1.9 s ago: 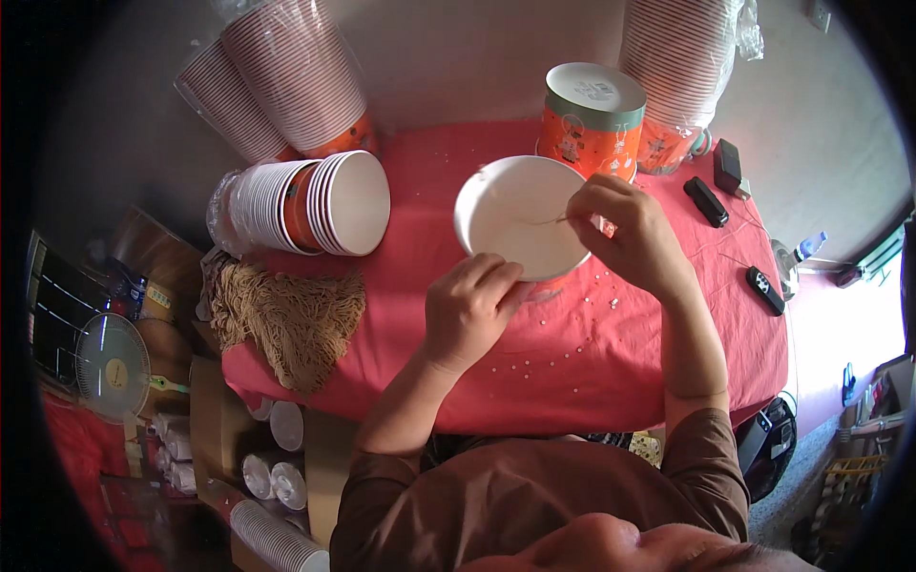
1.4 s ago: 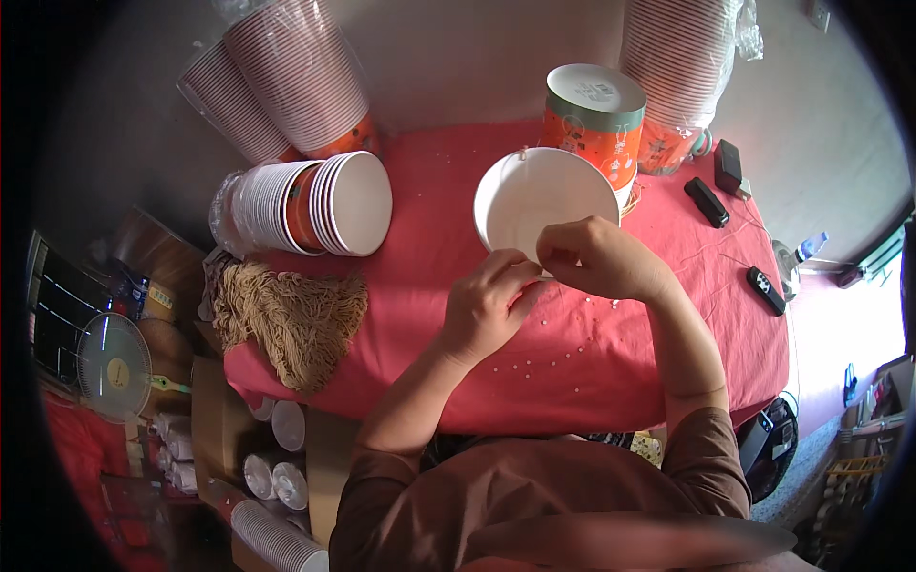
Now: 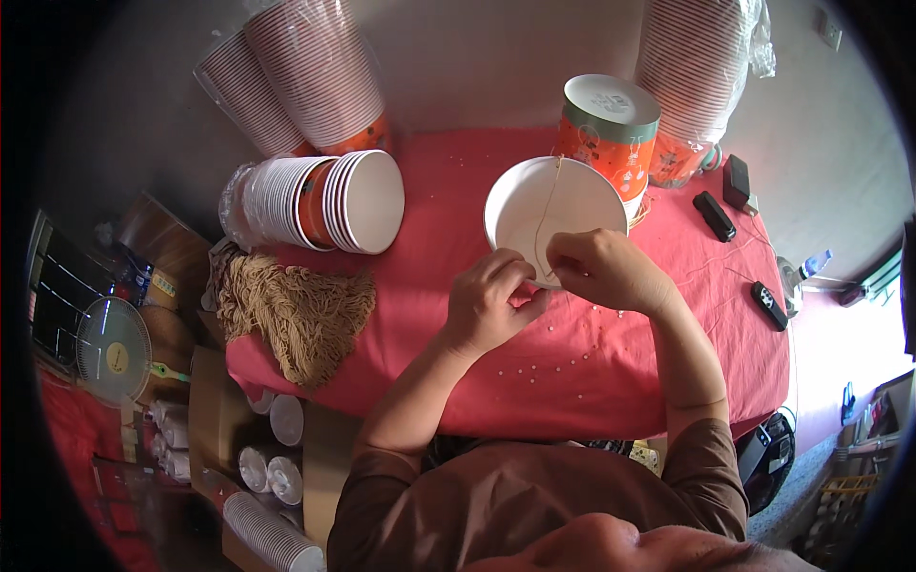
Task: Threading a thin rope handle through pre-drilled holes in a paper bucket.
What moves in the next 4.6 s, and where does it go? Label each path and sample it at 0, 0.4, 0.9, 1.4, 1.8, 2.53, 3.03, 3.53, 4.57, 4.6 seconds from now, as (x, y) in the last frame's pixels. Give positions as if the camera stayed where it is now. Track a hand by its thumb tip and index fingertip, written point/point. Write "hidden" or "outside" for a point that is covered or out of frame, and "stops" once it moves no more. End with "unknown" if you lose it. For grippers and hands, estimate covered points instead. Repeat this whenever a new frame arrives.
orange paper bucket with white interior: (554, 225) (557, 223) (574, 227) (580, 244) (582, 246) (581, 246) (579, 245) (579, 246) (574, 231) (574, 231)
thin tan rope: (542, 220) (548, 218) (562, 218) (572, 232) (574, 235) (576, 236) (584, 237) (582, 238) (582, 229) (583, 229)
left hand: (542, 289)/(526, 278) (539, 289)/(529, 278) (536, 293)/(541, 283) (530, 314)/(537, 305) (531, 315)/(537, 307) (531, 316)/(538, 305) (531, 315)/(537, 304) (531, 316)/(539, 303) (524, 277)/(519, 260) (523, 270)/(518, 256)
right hand: (565, 270)/(564, 263) (564, 270)/(565, 266) (580, 279)/(581, 275) (571, 301)/(578, 299) (568, 306)/(574, 305) (567, 308)/(575, 307) (564, 307)/(577, 308) (565, 311)/(578, 310) (561, 299)/(552, 290) (560, 300)/(552, 290)

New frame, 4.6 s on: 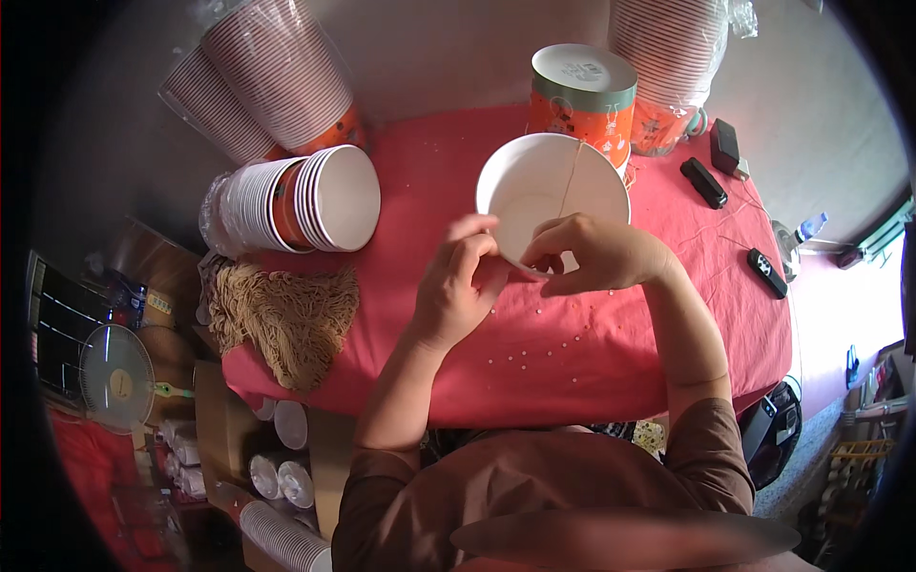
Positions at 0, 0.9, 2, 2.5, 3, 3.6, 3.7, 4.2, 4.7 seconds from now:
orange paper bucket with white interior: (552, 209) (546, 204) (530, 216) stops
thin tan rope: (563, 206) (563, 201) (545, 206) (545, 200) (546, 203) (550, 215) (550, 214) (548, 197) (543, 206)
left hand: (502, 254)/(494, 241) (486, 250)/(482, 248) (506, 262)/(501, 231) (500, 255)/(500, 256) (502, 256)/(503, 254) (491, 247)/(490, 248) (492, 248)/(490, 248) (513, 269)/(512, 263) (502, 261)/(502, 260)
right hand: (544, 282)/(535, 272) (541, 245)/(537, 240) (518, 272)/(521, 262) (530, 243)/(531, 237) (528, 246)/(529, 241) (549, 239)/(545, 231) (550, 241)/(546, 235) (531, 245)/(526, 236) (523, 267)/(515, 244)

